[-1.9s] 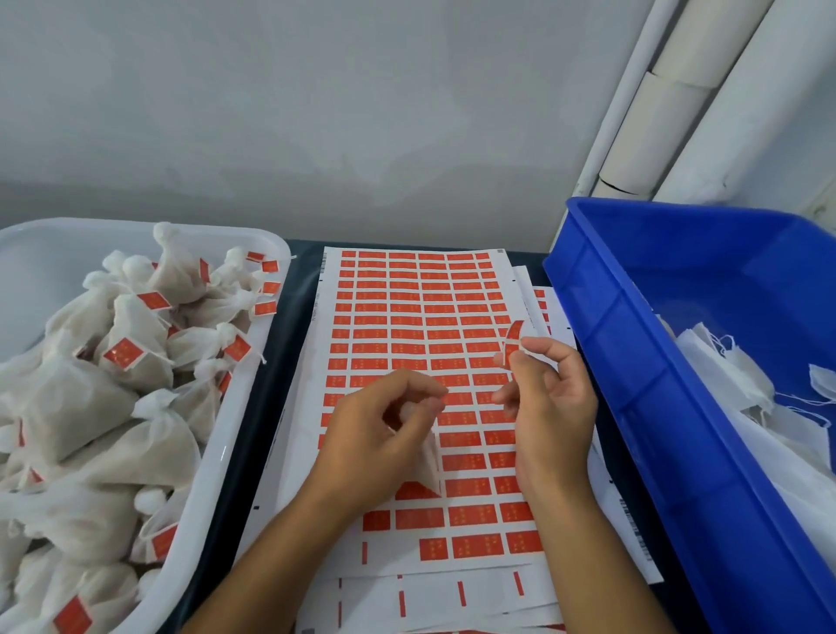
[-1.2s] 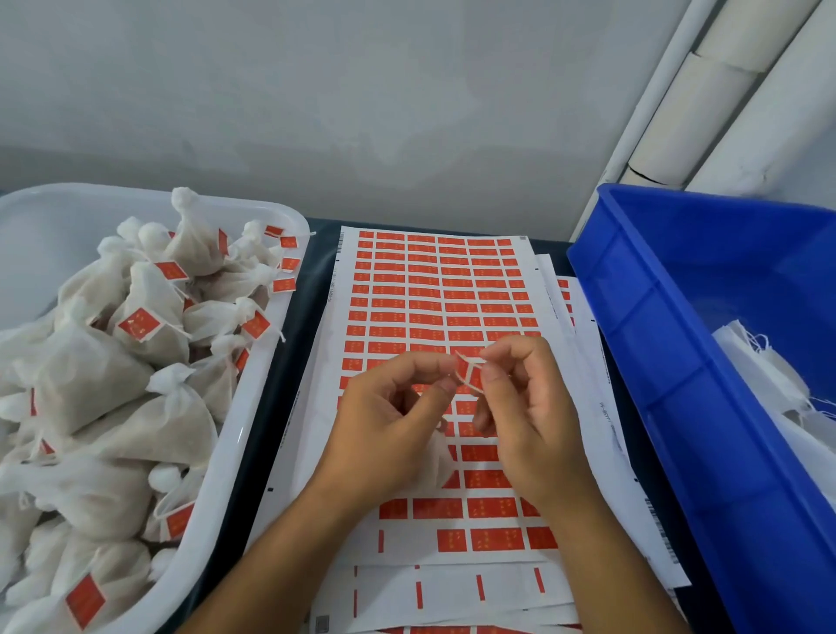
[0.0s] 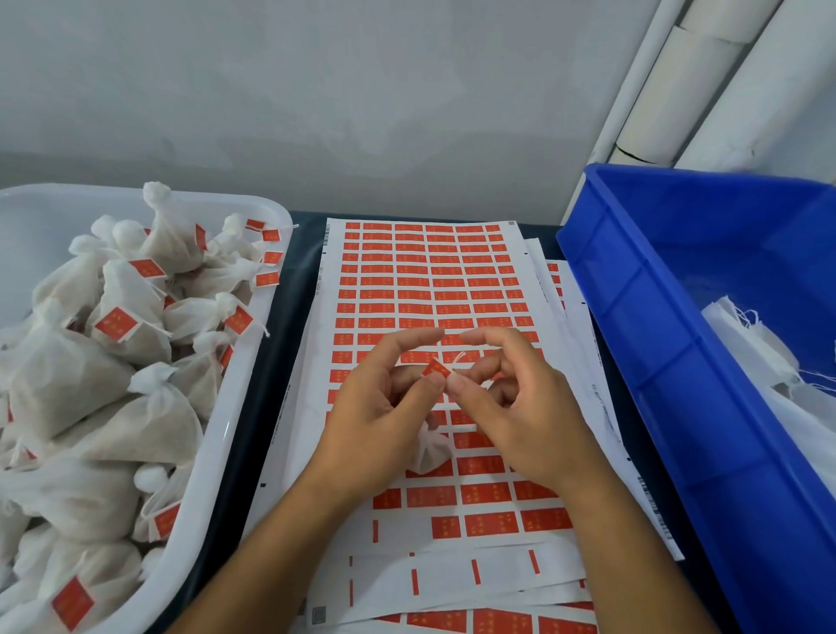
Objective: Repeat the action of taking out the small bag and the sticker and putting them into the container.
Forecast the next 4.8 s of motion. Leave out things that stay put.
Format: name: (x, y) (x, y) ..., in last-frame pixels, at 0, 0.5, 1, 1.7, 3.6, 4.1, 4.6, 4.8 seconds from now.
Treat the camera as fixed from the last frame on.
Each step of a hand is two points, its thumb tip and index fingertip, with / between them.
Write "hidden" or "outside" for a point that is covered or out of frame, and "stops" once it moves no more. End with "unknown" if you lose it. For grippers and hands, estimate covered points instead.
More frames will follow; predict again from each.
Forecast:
small white drawstring bag: (430, 447) (432, 446) (410, 408) (421, 422) outside (4, 331) hidden hidden
red label sticker: (436, 371) (436, 368) (451, 355) (441, 360) hidden hidden hidden hidden
left hand: (439, 369)/(443, 330) (450, 367)/(441, 322) (452, 376)/(448, 360) (436, 363)/(436, 359) unknown
right hand: (448, 376)/(463, 339) (455, 364)/(457, 363) (465, 352)/(458, 365) (451, 354)/(458, 339) outside (41, 244)/(42, 244) (437, 123)/(432, 106) (638, 184)/(614, 180)

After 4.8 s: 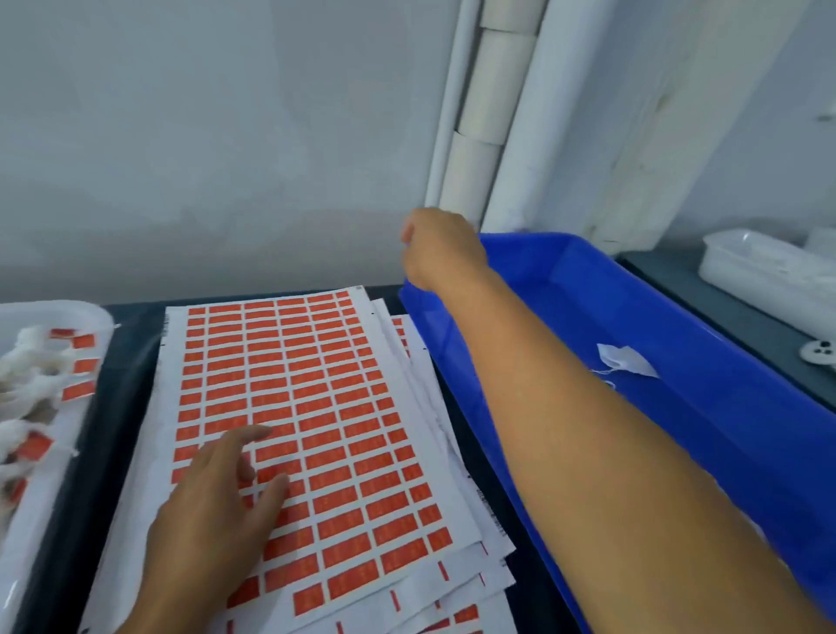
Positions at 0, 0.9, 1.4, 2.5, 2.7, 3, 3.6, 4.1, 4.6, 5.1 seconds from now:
small white drawstring bag: hidden hidden (506, 333) (257, 316) (216, 406) (226, 421) (282, 471) (278, 478) (276, 470) (292, 456)
left hand: (297, 473)/(263, 425) (294, 470)/(270, 435) (294, 469)/(270, 435) (287, 443)/(205, 377) (236, 421)/(193, 389) (211, 422)/(220, 424) (276, 450)/(277, 476) (293, 469)/(302, 470) (294, 476)/(306, 448) (286, 442)/(301, 452)
right hand: (425, 257)/(409, 255) (506, 328)/(510, 322) (516, 324)/(522, 323) (281, 260)/(270, 269) (245, 342)/(227, 347) (261, 366)/(261, 365) (269, 404)/(266, 413) (311, 372)/(297, 393) (331, 355)/(314, 370) (321, 360)/(308, 370)

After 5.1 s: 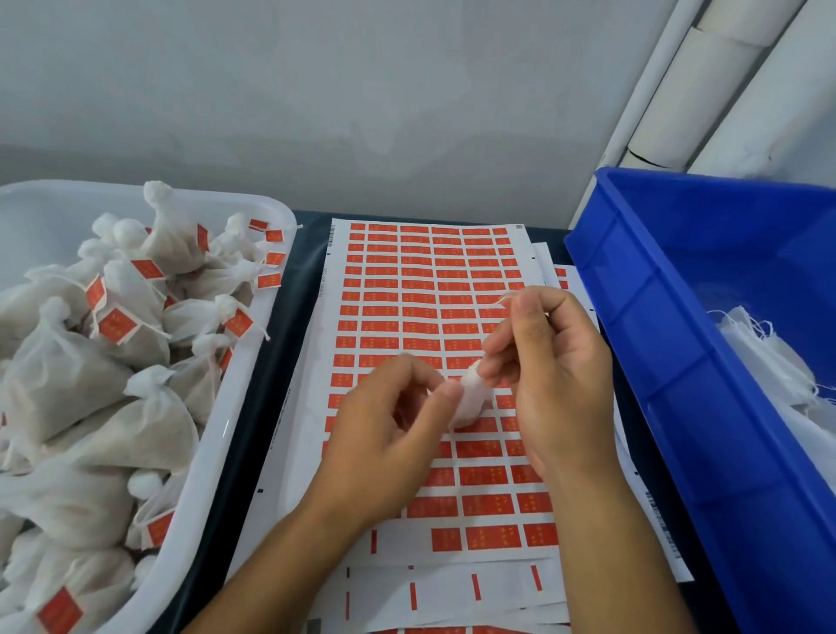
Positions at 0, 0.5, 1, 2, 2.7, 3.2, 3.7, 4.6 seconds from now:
small white drawstring bag: (466, 397) (417, 363) (379, 336) hidden (400, 408) (422, 406) (436, 403) (448, 395)
left hand: (457, 380)/(464, 393) (408, 373)/(449, 391) (371, 331)/(408, 367) (432, 385)/(465, 411) (391, 345)/(427, 387) (370, 341)/(427, 386) (416, 392)/(422, 421) (443, 374)/(454, 371)
right hand: (519, 297)/(497, 306) (383, 383)/(384, 368) (436, 340)/(437, 329) (412, 366)/(396, 318) (404, 398)/(394, 383) (404, 414)/(394, 367) (438, 377)/(424, 357) (450, 355)/(432, 354)

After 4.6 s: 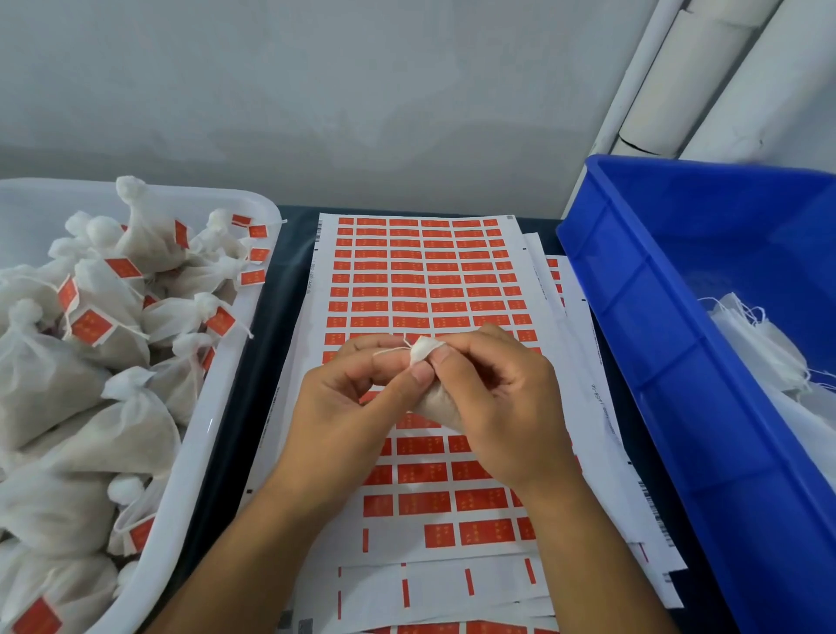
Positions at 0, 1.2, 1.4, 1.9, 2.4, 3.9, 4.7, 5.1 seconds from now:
small white drawstring bag: (436, 390) (447, 395) (449, 393) (446, 393) (434, 400) (422, 391) (454, 368) (426, 387)
left hand: (430, 368)/(442, 364) (429, 363)/(432, 378) (426, 364)/(397, 358) (424, 380)/(425, 350) (427, 378)/(417, 370) (349, 350)/(352, 359) (353, 389)/(330, 340) (341, 516)/(288, 443)
right hand: (438, 348)/(419, 348) (434, 344)/(405, 354) (434, 344)/(409, 353) (438, 337)/(417, 345) (429, 347)/(417, 371) (383, 394)/(394, 366) (427, 348)/(451, 350) (425, 359)/(455, 340)

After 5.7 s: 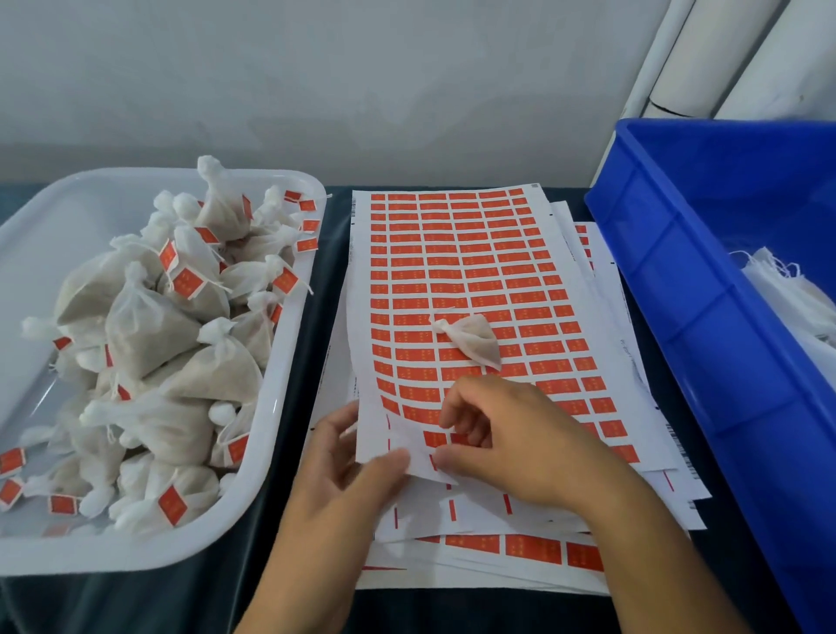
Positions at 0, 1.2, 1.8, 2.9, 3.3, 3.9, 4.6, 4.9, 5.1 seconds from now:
red label sticker: hidden (444, 416) (447, 425) (474, 368) (488, 322) (502, 270) (489, 303) stops
left hand: (409, 452)/(385, 404) (435, 434)/(427, 402) (424, 439)/(414, 405) (423, 492)/(359, 385) (501, 449)/(474, 384) (437, 316)/(435, 312) (454, 342)/(462, 329) (446, 334)/(449, 317) (444, 324)/(445, 311)
right hand: (426, 451)/(444, 429) (443, 426)/(440, 434) (438, 426)/(443, 436) (489, 348)/(478, 364) (506, 315)/(496, 328) (503, 277)/(511, 272) (493, 304)/(500, 294) (493, 303)/(500, 294) (489, 308)/(493, 297)

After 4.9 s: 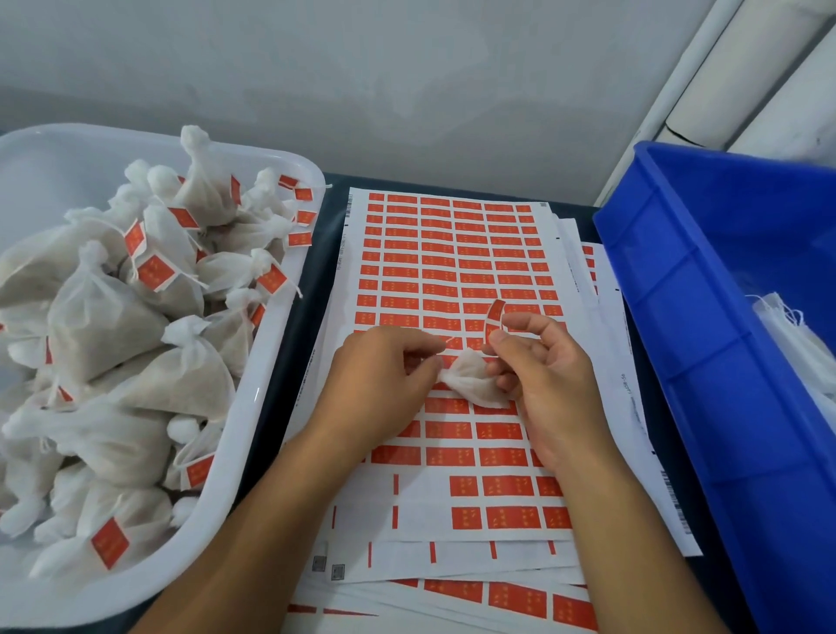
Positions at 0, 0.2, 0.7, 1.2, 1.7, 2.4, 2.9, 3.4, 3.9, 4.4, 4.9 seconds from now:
small white drawstring bag: (473, 379) (471, 378) (472, 382) (459, 385) (458, 386) (440, 406) (445, 436) (446, 430) (450, 434) (474, 411) (448, 376)
red label sticker: (492, 324) (487, 327) (495, 335) (481, 348) (481, 345) (487, 342) (470, 349) (460, 343) (466, 344) (492, 328) (488, 328)
left hand: (443, 352)/(446, 333) (442, 341)/(445, 328) (435, 330)/(449, 321) (400, 319)/(391, 282) (440, 350)/(435, 334) (452, 342)/(462, 319) (473, 372)/(491, 337) (469, 347)/(477, 297) (483, 347)/(487, 301) (480, 360)/(493, 325) (497, 345)/(493, 310)
right hand: (497, 325)/(505, 315) (492, 329)/(497, 317) (499, 332)/(492, 332) (484, 340)/(477, 345) (484, 342)/(477, 347) (491, 336)/(491, 339) (474, 350)/(506, 347) (472, 349)/(495, 320) (484, 342)/(484, 334) (509, 325)/(521, 320) (501, 325)/(520, 328)

